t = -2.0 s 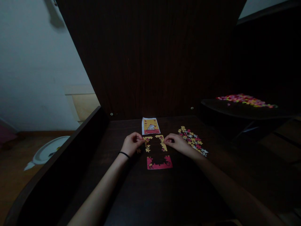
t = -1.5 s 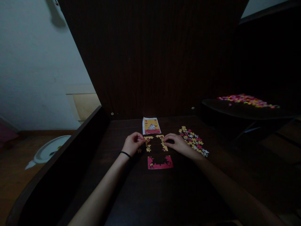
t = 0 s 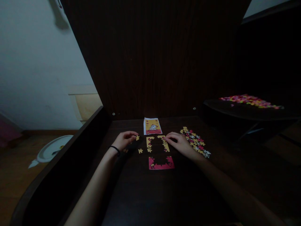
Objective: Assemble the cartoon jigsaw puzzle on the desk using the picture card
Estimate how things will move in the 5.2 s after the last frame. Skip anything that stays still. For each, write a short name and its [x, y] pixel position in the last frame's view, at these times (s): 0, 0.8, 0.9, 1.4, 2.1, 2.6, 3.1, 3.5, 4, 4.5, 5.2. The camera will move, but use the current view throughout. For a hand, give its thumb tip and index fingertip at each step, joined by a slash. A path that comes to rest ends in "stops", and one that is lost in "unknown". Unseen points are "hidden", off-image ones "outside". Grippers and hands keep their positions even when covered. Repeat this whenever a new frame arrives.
yellow jigsaw piece: [137, 137] [138, 144] [138, 144] [139, 142] [159, 151] [169, 154] stops
left hand: [138, 138]/[137, 136] [137, 144]/[135, 143] [137, 145]/[135, 144] [138, 143]/[137, 143] [159, 151]/[155, 149] [167, 163]/[166, 162] [169, 169]/[168, 164] [170, 168]/[168, 164] [170, 169]/[168, 157] stops
right hand: [166, 139]/[164, 141] [165, 139]/[165, 141] [165, 139]/[164, 141] [165, 139]/[164, 141] [160, 151]/[159, 151] [171, 152]/[170, 153] [169, 153]/[170, 155] [168, 152]/[170, 154] [169, 153]/[170, 154] [167, 146]/[165, 143] [166, 148]/[164, 144]

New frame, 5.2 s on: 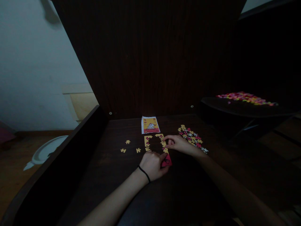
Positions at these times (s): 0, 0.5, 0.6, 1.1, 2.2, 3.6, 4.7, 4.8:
left hand: [168, 167]/[167, 157] [169, 167]/[167, 157] [169, 167]/[167, 157] [170, 165]/[169, 156] [170, 166]/[170, 155] [143, 140]/[148, 140] [136, 139]/[140, 137] [136, 139]/[140, 137]

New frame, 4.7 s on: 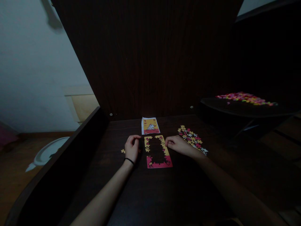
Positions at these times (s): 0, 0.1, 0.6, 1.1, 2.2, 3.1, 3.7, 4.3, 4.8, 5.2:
left hand: [136, 140]/[140, 138] [136, 139]/[140, 138] [137, 140]/[140, 138] [137, 140]/[140, 138] [139, 145]/[142, 139] [144, 146]/[147, 139] [147, 145]/[150, 140] [128, 144]/[128, 138] [127, 144]/[127, 142] [128, 144]/[128, 142]
right hand: [168, 144]/[166, 148] [168, 145]/[166, 148] [169, 148]/[168, 152] [171, 152]/[172, 156] [170, 155]/[167, 159] [164, 140]/[161, 135] [162, 140]/[159, 137] [164, 139]/[160, 138] stops

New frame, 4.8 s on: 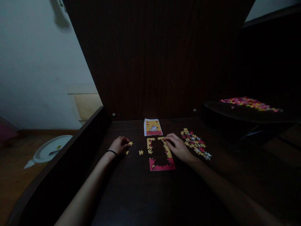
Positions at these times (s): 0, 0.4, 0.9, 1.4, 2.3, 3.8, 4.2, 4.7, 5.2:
yellow jigsaw piece: [131, 143] [131, 144] [132, 144] [143, 149] [154, 170] [148, 148] [151, 152] [151, 156] [151, 157]
left hand: [129, 145]/[129, 143] [130, 145]/[130, 143] [133, 145]/[131, 145] [142, 142]/[137, 143] [151, 173]/[152, 168] [149, 148]/[145, 149] [153, 156]/[149, 156] [152, 172]/[153, 167] [151, 171]/[153, 164]
right hand: [167, 142]/[163, 141] [167, 141]/[163, 141] [166, 141]/[163, 140] [154, 141]/[152, 140] [152, 144]/[151, 145] [149, 151]/[151, 149] [150, 148]/[153, 147] [150, 154]/[149, 155] [151, 155]/[150, 156]

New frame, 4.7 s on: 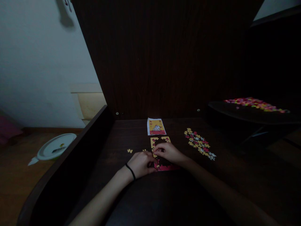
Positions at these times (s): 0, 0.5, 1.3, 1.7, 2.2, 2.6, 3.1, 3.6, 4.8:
left hand: [156, 171]/[157, 166] [155, 170]/[156, 163] [155, 164]/[156, 162] [153, 162]/[156, 159] [147, 148]/[149, 146] [134, 138]/[136, 136] [145, 151]/[151, 146] [146, 154]/[155, 146] [147, 154]/[154, 146]
right hand: [154, 153]/[153, 154] [155, 154]/[154, 155] [158, 145]/[156, 147] [157, 150]/[155, 149] stops

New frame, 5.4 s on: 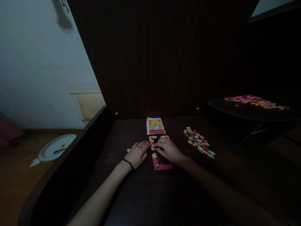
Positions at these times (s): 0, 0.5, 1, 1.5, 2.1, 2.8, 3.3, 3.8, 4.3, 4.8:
yellow jigsaw piece: [128, 150] [129, 151] [130, 152] [131, 153] [144, 148] [152, 147] [154, 151] [160, 143] [161, 146] [155, 151]
left hand: [146, 153]/[153, 146] [137, 145]/[143, 136] [129, 154]/[130, 152] [129, 154]/[130, 153] [146, 148]/[143, 147] [152, 149]/[145, 145] [154, 151]/[148, 148] [151, 149]/[149, 148] [154, 159]/[152, 154] [152, 155]/[150, 152]
right hand: [155, 148]/[153, 148] [157, 141]/[155, 143] [158, 140]/[156, 144] [157, 141]/[156, 145] [156, 142]/[154, 146] [153, 148]/[152, 148] [155, 148]/[155, 151] [161, 141]/[162, 144] [163, 143]/[163, 146] [156, 148]/[157, 151]

